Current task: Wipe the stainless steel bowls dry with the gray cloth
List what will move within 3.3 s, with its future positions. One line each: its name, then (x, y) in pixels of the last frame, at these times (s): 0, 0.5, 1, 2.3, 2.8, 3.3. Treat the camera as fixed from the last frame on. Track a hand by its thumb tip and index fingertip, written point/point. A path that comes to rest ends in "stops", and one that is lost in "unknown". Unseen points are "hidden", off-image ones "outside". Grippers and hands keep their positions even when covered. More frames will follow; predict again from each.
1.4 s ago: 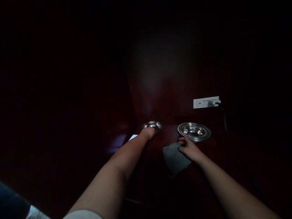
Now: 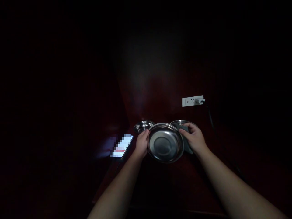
stainless steel bowl: (166, 143) (166, 147) (166, 144) (167, 140) (176, 151) (179, 155)
gray cloth: (187, 139) (185, 140) (181, 139) (163, 145) (165, 149) (170, 135)
left hand: (149, 129)/(152, 131) (150, 131)/(153, 133) (150, 130)/(152, 133) (153, 132)/(166, 139) (161, 139)/(170, 151) (168, 153)/(172, 146)
right hand: (178, 130)/(181, 129) (185, 125)/(179, 128) (176, 131)/(173, 132) (163, 154)/(163, 153) (165, 154)/(163, 153) (171, 142)/(168, 140)

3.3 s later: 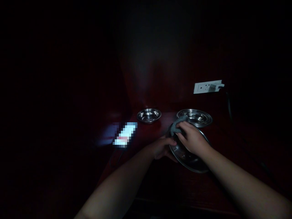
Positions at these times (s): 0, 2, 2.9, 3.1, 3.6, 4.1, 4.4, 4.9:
stainless steel bowl: (190, 148) (186, 140) (194, 143) (193, 143) (189, 141) (187, 140) stops
gray cloth: (177, 125) (182, 137) (177, 131) (177, 128) (180, 127) (182, 128) (177, 135) (182, 148)
left hand: (176, 144)/(181, 137) (172, 138)/(174, 130) (174, 130)/(180, 126) (178, 136)/(180, 127) (175, 136)/(177, 128) (174, 134)/(176, 127) (174, 129)/(177, 125) (173, 129)/(177, 126)
right hand: (179, 133)/(176, 130) (189, 144)/(184, 142) (176, 136)/(175, 134) (182, 133)/(178, 131) (185, 134)/(181, 130) (184, 135)/(181, 130) (176, 142)/(174, 138) (180, 150)/(178, 152)

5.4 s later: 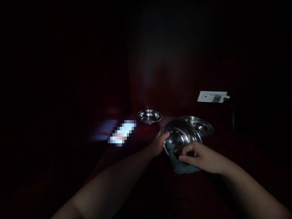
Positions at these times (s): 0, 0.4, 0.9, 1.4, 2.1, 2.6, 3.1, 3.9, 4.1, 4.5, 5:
stainless steel bowl: (182, 139) (174, 131) (172, 130) (174, 132) (176, 132) (180, 135) (181, 139) (184, 145) (184, 146) (183, 146) (184, 150)
gray cloth: (182, 162) (175, 148) (178, 146) (182, 146) (184, 136) (188, 136) (192, 135) (191, 140) (191, 142) (190, 144) (190, 146)
left hand: (169, 132)/(172, 127) (162, 128)/(161, 119) (161, 128)/(159, 118) (163, 129)/(162, 120) (166, 134)/(161, 119) (169, 138)/(166, 119) (168, 138)/(170, 125) (169, 137)/(173, 132) (169, 135)/(174, 136) (169, 136)/(173, 133) (166, 139)/(171, 141)
right hand: (178, 157)/(181, 162) (181, 156)/(171, 141) (171, 160)/(167, 144) (179, 144)/(176, 145) (186, 135)/(188, 135) (184, 137)/(189, 131) (189, 137)/(188, 134) (190, 139)/(192, 137) (189, 142)/(192, 137) (188, 144)/(190, 139) (188, 147)/(189, 141)

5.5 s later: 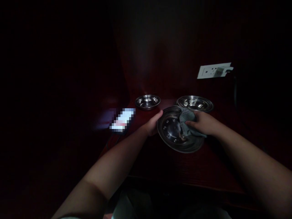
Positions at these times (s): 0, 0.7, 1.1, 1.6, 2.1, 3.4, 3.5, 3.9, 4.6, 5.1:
stainless steel bowl: (181, 129) (180, 116) (180, 117) (181, 121) (186, 130) (183, 128) stops
gray cloth: (189, 122) (191, 106) (191, 106) (181, 116) (175, 118) (177, 132) (177, 134) (179, 134) (178, 132) (182, 134)
left hand: (163, 109)/(174, 116) (165, 118)/(168, 116) (164, 119)/(167, 116) (168, 120)/(171, 115) (171, 119)/(177, 122) (169, 120)/(174, 123) (170, 121)/(174, 121) (171, 122)/(174, 119) (172, 120)/(175, 123) (172, 120)/(176, 120)
right hand: (187, 122)/(186, 119) (194, 108)/(199, 104) (195, 108)/(200, 106) (187, 115)/(187, 113) (178, 118)/(177, 112) unknown

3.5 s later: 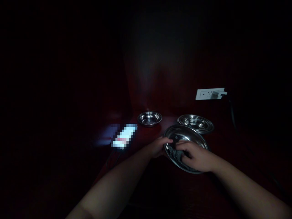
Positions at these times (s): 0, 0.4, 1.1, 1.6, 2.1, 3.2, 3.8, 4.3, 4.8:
stainless steel bowl: (186, 149) (186, 148) (187, 148) (186, 147) (186, 148) hidden (179, 134) stops
gray cloth: (180, 155) (182, 155) (182, 154) (185, 156) (185, 156) (180, 145) (175, 144) (173, 144) (178, 144)
left hand: (173, 141)/(177, 141) (174, 142)/(176, 138) (175, 140)/(178, 143) (174, 139)/(179, 140) (167, 130)/(181, 142) unknown
right hand: (183, 157)/(178, 160) (180, 156)/(180, 155) (180, 150)/(176, 148) (180, 148)/(184, 156) (183, 158)/(182, 160) (179, 145)/(181, 146) (180, 147)/(177, 146) (177, 149)/(172, 147) (181, 142)/(182, 143)

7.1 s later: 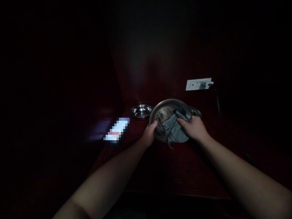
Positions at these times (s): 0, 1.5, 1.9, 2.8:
left hand: (156, 121)/(161, 119) (163, 125)/(164, 119) (164, 127)/(165, 120) (163, 129)/(164, 120)
right hand: (178, 119)/(178, 120) (178, 119)/(179, 119) (180, 119)/(182, 115) (178, 120)/(179, 118)

